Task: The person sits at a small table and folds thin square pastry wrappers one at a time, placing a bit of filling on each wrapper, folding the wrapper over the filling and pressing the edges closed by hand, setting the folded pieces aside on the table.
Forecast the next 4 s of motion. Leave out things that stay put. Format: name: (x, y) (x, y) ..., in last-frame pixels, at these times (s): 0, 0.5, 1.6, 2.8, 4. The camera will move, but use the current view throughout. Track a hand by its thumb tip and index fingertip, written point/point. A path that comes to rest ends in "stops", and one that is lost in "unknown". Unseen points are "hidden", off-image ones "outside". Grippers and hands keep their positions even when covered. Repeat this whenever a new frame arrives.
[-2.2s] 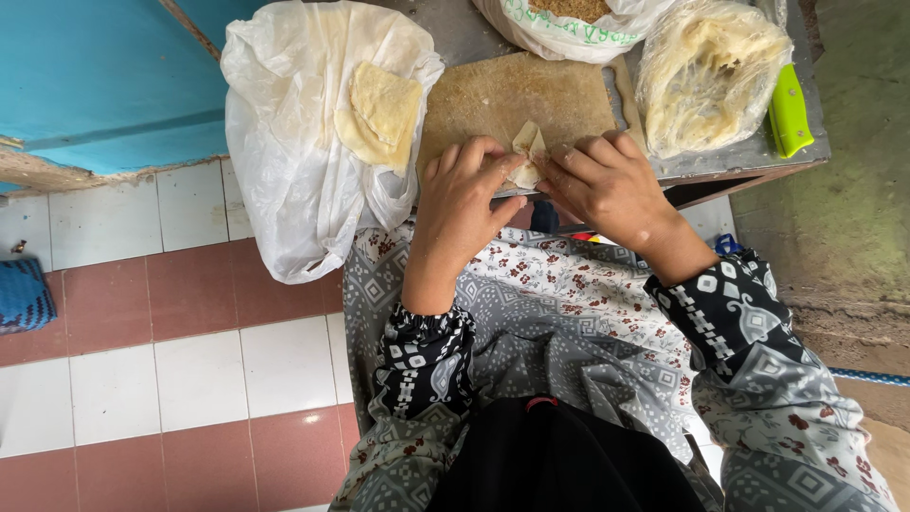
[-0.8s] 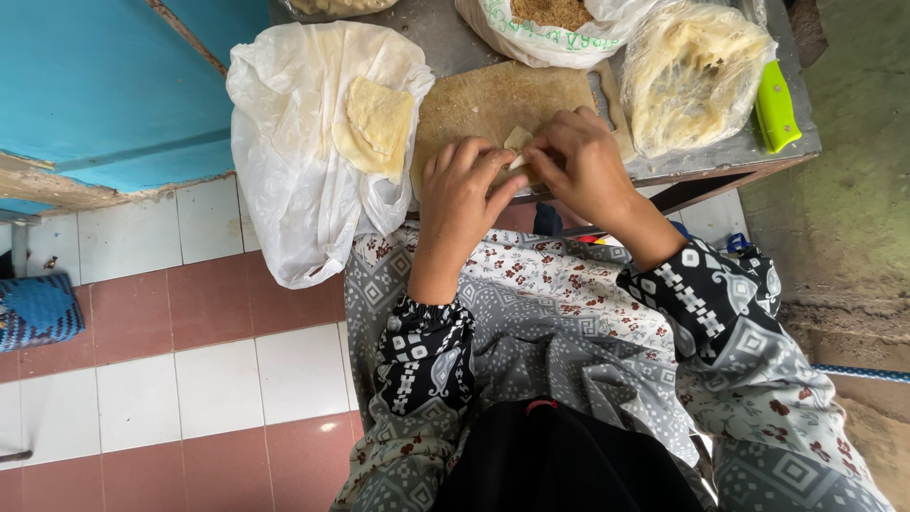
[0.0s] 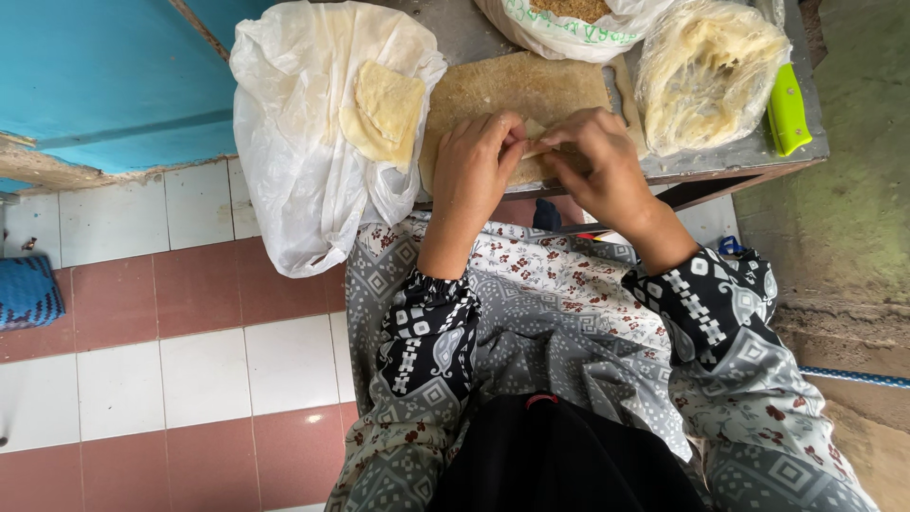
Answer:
thin pastry wrapper: (533, 137) (530, 138) (532, 135) (521, 120) hidden
left hand: (524, 145)/(516, 137) (525, 152)/(520, 143) (518, 133)/(507, 133) (431, 83)/(385, 33) (266, 99)/(248, 83)
right hand: (551, 159)/(554, 140) (541, 149)/(551, 119) (543, 140)/(544, 97) (559, 138)/(526, 68) (379, 44)/(376, 22)

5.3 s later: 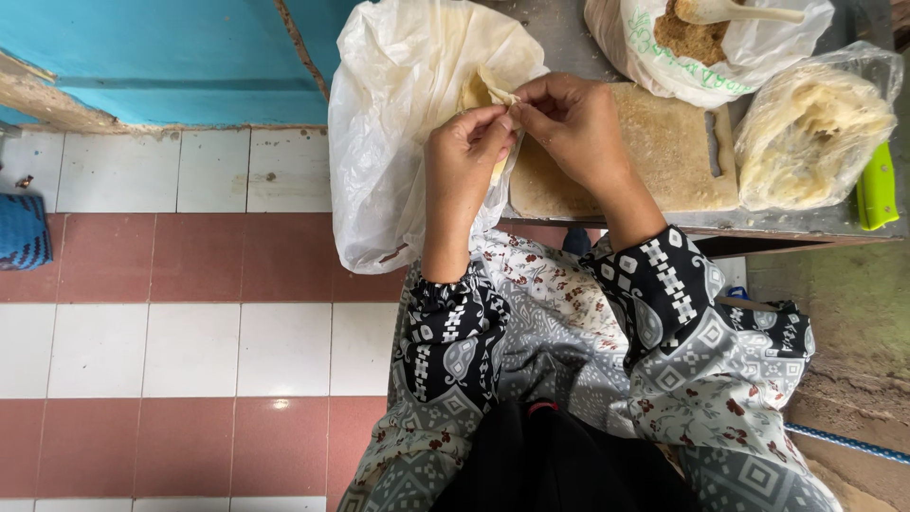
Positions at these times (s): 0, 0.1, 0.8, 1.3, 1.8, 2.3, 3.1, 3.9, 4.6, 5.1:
thin pastry wrapper: (496, 92) (499, 91) (679, 65) (792, 234) outside outside (673, 313) (674, 150) (627, 121) (627, 121)
left hand: (506, 117)/(509, 109) (500, 107)/(504, 109) (437, 111)/(424, 86) (659, 300)/(650, 292) (764, 281)/(770, 269) (852, 346)/(863, 331) (592, 269)/(602, 251) (613, 147)/(612, 107) (426, 135)/(423, 156) (485, 143)/(485, 151)
right hand: (517, 108)/(518, 98) (519, 109)/(515, 98) (701, 49)/(692, 45) (744, 162)/(732, 158) (864, 237)/(880, 225) (864, 274)/(887, 212) (637, 250)/(628, 222) (646, 159)/(654, 132) (469, 105)/(458, 93) (507, 124)/(498, 112)

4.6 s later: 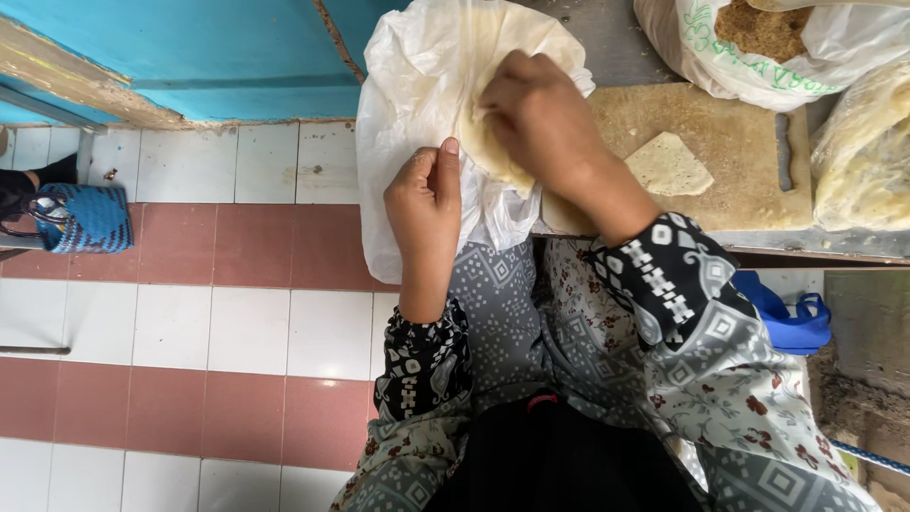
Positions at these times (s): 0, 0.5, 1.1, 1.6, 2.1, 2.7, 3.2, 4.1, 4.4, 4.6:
thin pastry wrapper: (668, 166) (668, 166) (668, 166) (668, 166) (668, 166) (668, 166) (668, 166) (668, 166) (710, 179) (724, 178)
thin pastry wrapper: hidden (521, 133) (609, 127) (569, 181) (614, 152) (660, 162) (632, 227) (601, 246) (574, 217) (542, 156)
small stack of pastry wrappers: hidden (501, 147) (455, 112) (463, 129) stops
yellowish pastry wrapper: hidden hidden hidden hidden (541, 166) (496, 150) stops
left hand: (453, 146)/(451, 166) (514, 155)/(516, 160) (512, 139)/(487, 102) (546, 187)/(551, 177) (481, 178)/(490, 168) (593, 182)/(620, 186) (635, 226)/(648, 203) (608, 235)/(623, 218) (591, 200)/(594, 167) (543, 162)/(557, 114)
right hand: (497, 113)/(486, 103) (536, 137)/(527, 124) (670, 117)/(649, 114) (568, 199)/(573, 164) (676, 139)/(662, 132) (694, 187)/(687, 175) (682, 242)/(682, 216) (703, 174)/(697, 146) (681, 147)/(684, 136) (682, 152)/(680, 140)

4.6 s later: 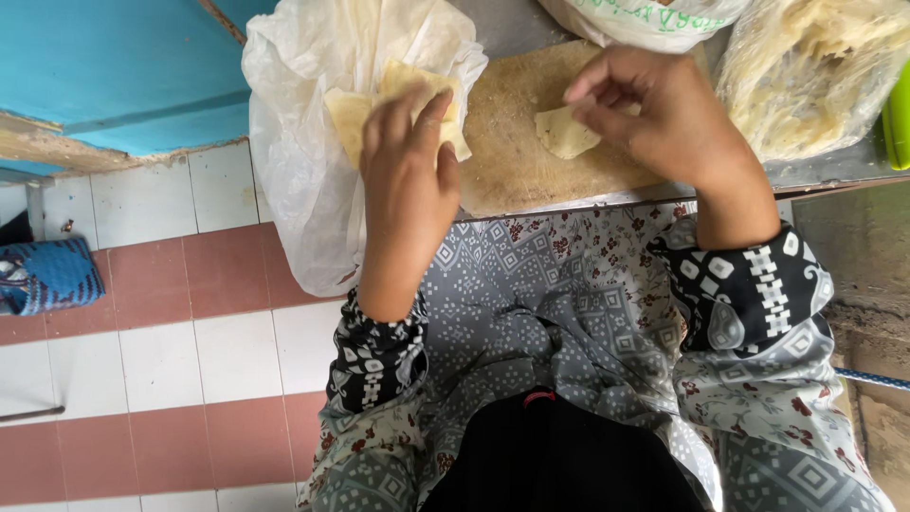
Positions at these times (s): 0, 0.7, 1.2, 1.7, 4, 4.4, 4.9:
thin pastry wrapper: (566, 131) (635, 130) (578, 143) (559, 142) (565, 135) stops
cream plastic spoon: hidden hidden hidden hidden outside (600, 134) (581, 154)
left hand: (446, 141)/(446, 90) (624, 118)/(616, 109) (549, 140)/(534, 106) (531, 160)/(521, 135) (535, 159)/(524, 116) (540, 157)/(524, 108) (540, 153)/(522, 102)
right hand: (580, 107)/(575, 96) (821, 94)/(804, 60) (812, 85)/(774, 79) (623, 171)/(576, 147) outside (663, 129)/(655, 126) (620, 196)/(612, 171)

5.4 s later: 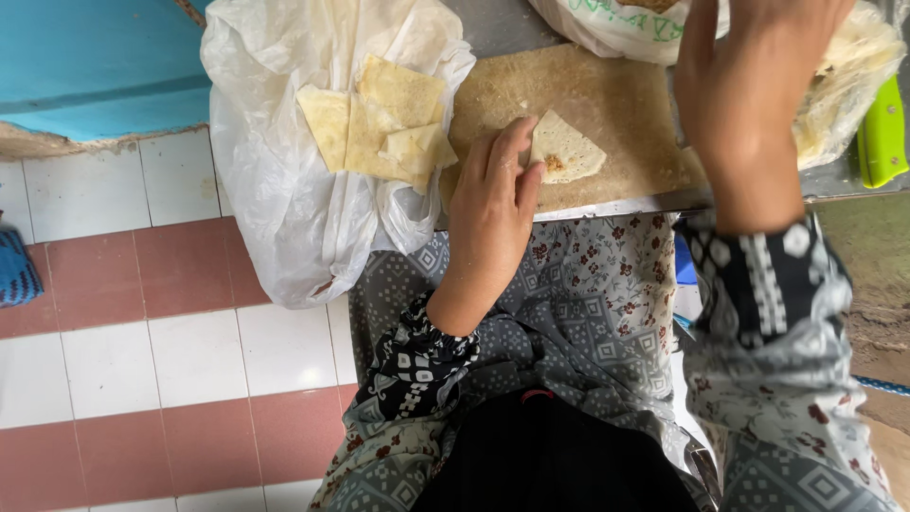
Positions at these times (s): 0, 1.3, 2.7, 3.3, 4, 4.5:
thin pastry wrapper: (566, 149) (556, 147) (554, 143) stops
left hand: (541, 165)/(531, 122) (537, 168)/(535, 142) (550, 194)/(555, 161) (551, 160)/(547, 152) (541, 163)/(530, 152) (538, 139)/(539, 120)
right hand: (694, 46)/(691, 48) (582, 170)/(589, 161) (584, 186)/(569, 162) (569, 177)/(576, 158) (562, 162)/(566, 145) (577, 144)/(582, 118)

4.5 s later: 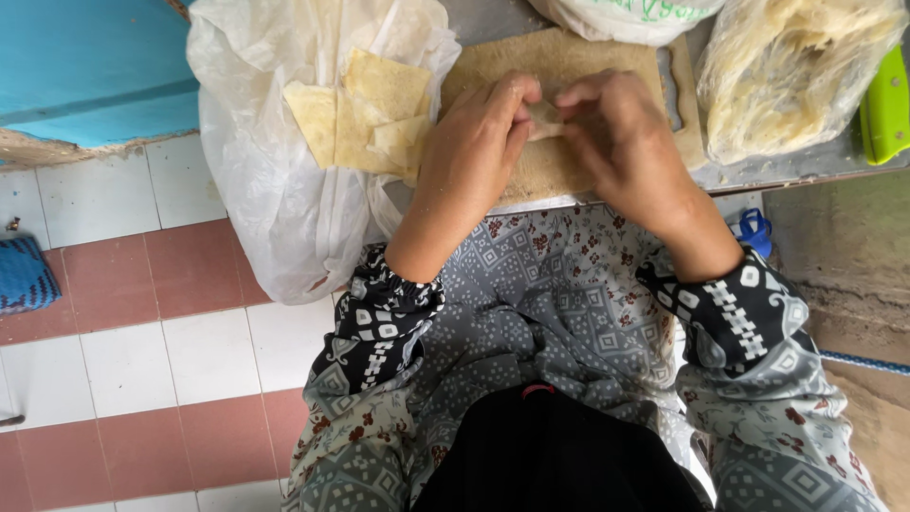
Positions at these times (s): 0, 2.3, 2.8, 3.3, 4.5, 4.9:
thin pastry wrapper: (401, 144) (401, 144) (405, 127) (469, 135) (556, 154) (548, 159)
left hand: (528, 125)/(527, 105) (315, 190)/(272, 150) (348, 161)/(325, 131) (456, 147)/(447, 115) (522, 123)/(510, 106) (519, 147)/(511, 123)

